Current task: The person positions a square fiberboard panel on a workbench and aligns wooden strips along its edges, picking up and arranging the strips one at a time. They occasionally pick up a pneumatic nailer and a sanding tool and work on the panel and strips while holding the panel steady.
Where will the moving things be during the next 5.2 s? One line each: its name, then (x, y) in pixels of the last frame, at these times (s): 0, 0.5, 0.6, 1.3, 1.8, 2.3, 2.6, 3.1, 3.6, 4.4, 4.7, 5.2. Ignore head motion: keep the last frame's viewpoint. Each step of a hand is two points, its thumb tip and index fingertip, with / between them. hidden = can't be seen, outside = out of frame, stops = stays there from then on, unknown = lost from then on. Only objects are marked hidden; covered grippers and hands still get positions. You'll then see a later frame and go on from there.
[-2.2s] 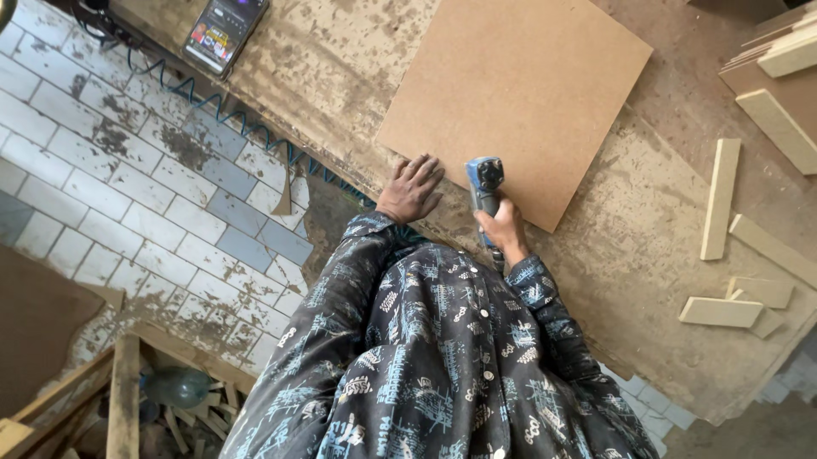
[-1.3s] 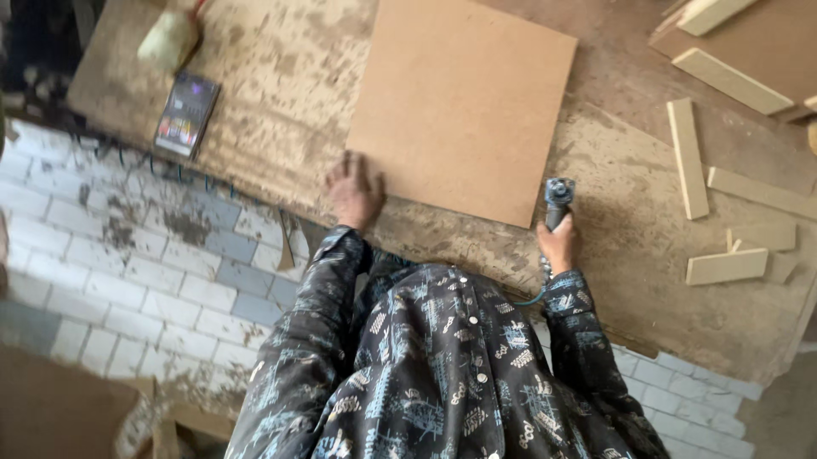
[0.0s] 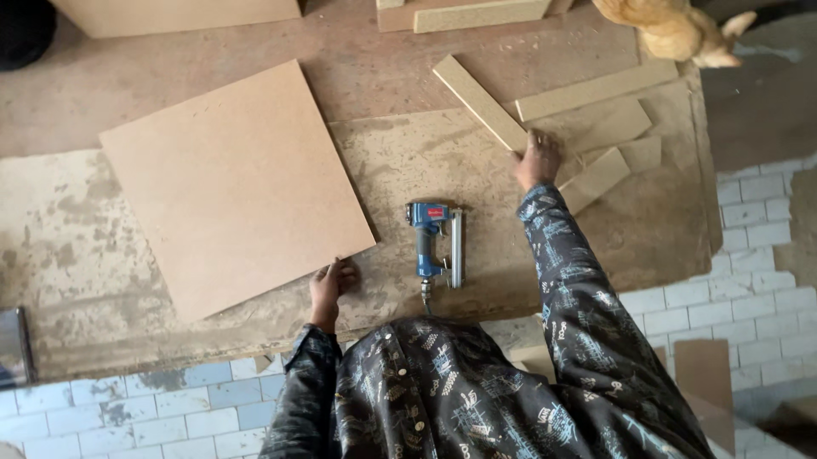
square fiberboard panel: (237, 189) (248, 189) (248, 189) (248, 189) (251, 193) (265, 204) (263, 205) (262, 205) (262, 205) (262, 205) (262, 205) (273, 192)
blue pneumatic nailer: (435, 238) (435, 238) (435, 238) (435, 238) (435, 238) (435, 238) (435, 238) (441, 222) (365, 269) (367, 269) (409, 234) (444, 230)
pale wooden strip: (483, 106) (424, 160) (383, 193) (294, 296) (294, 296) (294, 296) hidden hidden hidden hidden hidden hidden
left hand: (338, 256)/(346, 262) (310, 285)/(316, 282) (309, 284)/(316, 280) (263, 314)/(250, 302) (235, 301)/(202, 289) (265, 307)/(233, 310) (259, 304)/(230, 312) (279, 304)/(238, 291) (309, 307)/(291, 284) (311, 307)/(295, 286) (307, 308)/(291, 287) (227, 291)/(215, 285)
right hand: (504, 146)/(528, 115) (459, 196)/(451, 193) (431, 226)/(423, 218) (368, 255)/(382, 232) (377, 249)/(379, 216) (379, 259)/(391, 230) (378, 257)/(390, 233) (434, 236)/(459, 205) (379, 285)/(384, 275) (381, 285)/(388, 270) (413, 251)/(427, 238) (371, 273)/(379, 268)

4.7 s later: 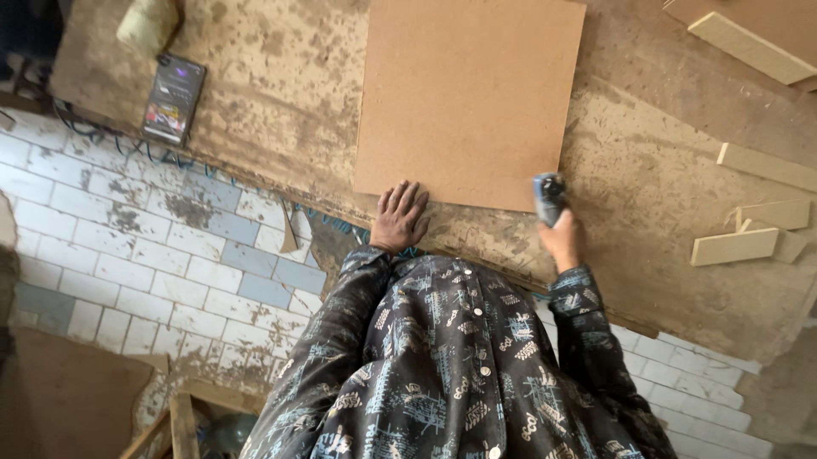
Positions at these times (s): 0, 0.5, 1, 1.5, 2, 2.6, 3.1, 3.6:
square fiberboard panel: (470, 97) (465, 97) (484, 102) (620, 162) (707, 137) outside stops
blue pneumatic nailer: (550, 204) (596, 216) stops
left hand: (426, 219)/(425, 192) (365, 163)/(348, 152) (362, 155)/(363, 135) (433, 175)/(431, 158) (477, 188)/(470, 170) (480, 198)/(471, 179) (493, 211)/(488, 187) (477, 244)/(471, 220)
right hand: (538, 220)/(555, 215) (493, 219)/(495, 218) (491, 177)/(481, 174) (615, 223)/(608, 220) (723, 194)/(704, 191) (663, 141)/(657, 121) (684, 240)/(716, 251) (674, 236)/(714, 243)

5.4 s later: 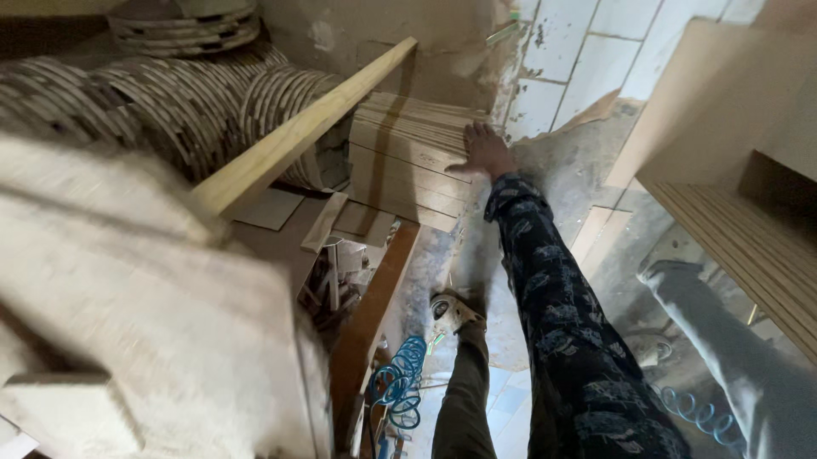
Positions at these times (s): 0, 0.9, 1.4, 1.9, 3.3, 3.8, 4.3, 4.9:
bundle of wooden strips: (415, 125) (408, 128) (567, 205) (140, 448) (183, 397) outside stops
right hand: (433, 177)/(459, 113) (422, 182)/(430, 112) (574, 265)/(597, 197) (337, 417)/(247, 362) (165, 323)/(229, 298) (153, 396)/(190, 353) outside outside

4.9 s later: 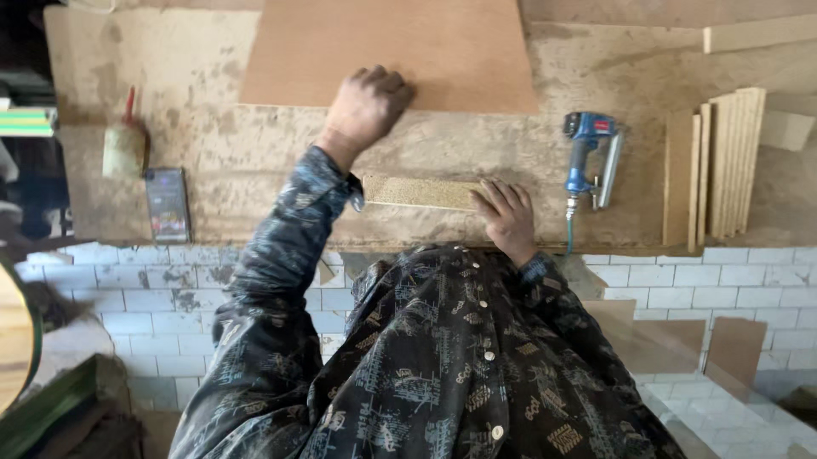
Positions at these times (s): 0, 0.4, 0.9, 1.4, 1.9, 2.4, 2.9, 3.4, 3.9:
blue pneumatic nailer: (591, 156) (591, 156) (591, 156) (591, 156) (591, 156) (591, 156) (592, 148) (532, 189) (443, 194)
square fiberboard panel: (389, 38) (413, 85) (414, 82) (419, 115) (419, 107) (419, 106) (419, 98) stops
pale wooden strip: (428, 194) (415, 204) (415, 204) (415, 204) hidden hidden hidden hidden hidden
left hand: (401, 101)/(406, 95) (420, 194)/(418, 178) (341, 177)/(315, 168) (357, 211)/(325, 188) (363, 198)/(333, 184) (363, 198)/(334, 181) (388, 217)/(364, 180) (425, 228)/(413, 195) (417, 225)/(406, 195)
right hand: (492, 207)/(473, 192) (482, 218)/(500, 194) (485, 181)/(511, 153) (483, 213)/(503, 187) (491, 191)/(510, 172) (489, 191)/(512, 172) (562, 177)/(597, 153) (521, 209)/(526, 202) (445, 215)/(455, 210)

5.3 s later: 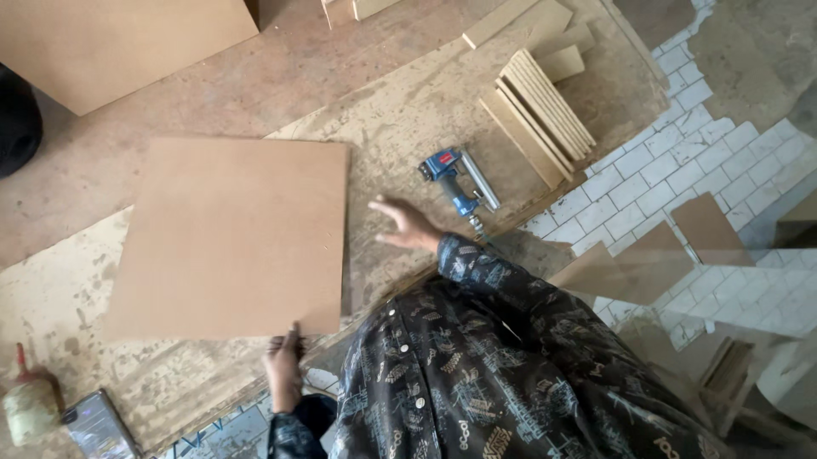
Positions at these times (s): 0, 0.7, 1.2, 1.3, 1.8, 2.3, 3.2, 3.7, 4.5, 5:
square fiberboard panel: (235, 237) (278, 173) (280, 176) (280, 176) (280, 176) (280, 176) (290, 197) stops
pale wooden strip: hidden (563, 93) (436, 152) (404, 189) (334, 271) (337, 271) (337, 271) (337, 271) hidden hidden
left hand: (294, 322)/(296, 331) (374, 222)/(381, 229) (351, 276)/(353, 274) (345, 282)/(346, 279) (303, 330)/(302, 326) (302, 311)/(288, 300) (302, 316)/(252, 316) (300, 309)/(259, 317) (292, 306)/(255, 319) (293, 306)/(256, 318)
right hand: (375, 233)/(368, 200) (560, 115)/(564, 120) (477, 183)/(475, 156) (452, 207)/(432, 201) (383, 254)/(367, 237) (387, 223)/(392, 193) (402, 239)/(399, 207) (398, 230)/(398, 208) (392, 231)/(394, 209) (390, 227)/(392, 208)

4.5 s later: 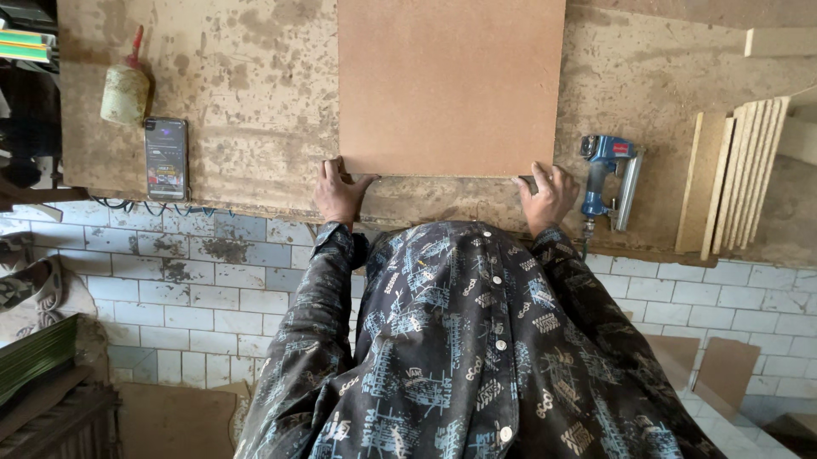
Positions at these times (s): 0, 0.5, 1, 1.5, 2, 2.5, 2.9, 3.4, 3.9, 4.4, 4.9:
blue pneumatic nailer: (608, 177) (608, 177) (614, 167) (551, 169) (495, 170) (526, 166) (623, 151) (630, 157) stops
square fiberboard panel: (449, 70) (451, 72) (456, 67) (456, 67) (456, 67) (456, 67) (454, 57) (417, 93) (468, 48) (470, 64) (469, 68)
pale wooden strip: hidden hidden hidden hidden hidden hidden hidden hidden (783, 162) (484, 196) (481, 183)
left hand: (378, 175)/(340, 160) (379, 174)/(342, 161) (425, 195)/(396, 157) (441, 199)/(430, 169) (439, 196)/(430, 169) (441, 192)/(429, 164) (360, 110)/(338, 110) (429, 210)/(423, 229) (504, 155)/(505, 168) (382, 187)/(381, 187) (379, 170)/(358, 158)
right hand: (513, 177)/(535, 158) (516, 172)/(535, 156) (580, 193)/(626, 159) (540, 190)/(542, 182) (500, 187)/(507, 177) (527, 182)/(538, 170) (575, 164)/(593, 151) (609, 115)/(641, 93) (753, 189)/(785, 179) (516, 214)/(512, 176) (550, 149)/(572, 116)

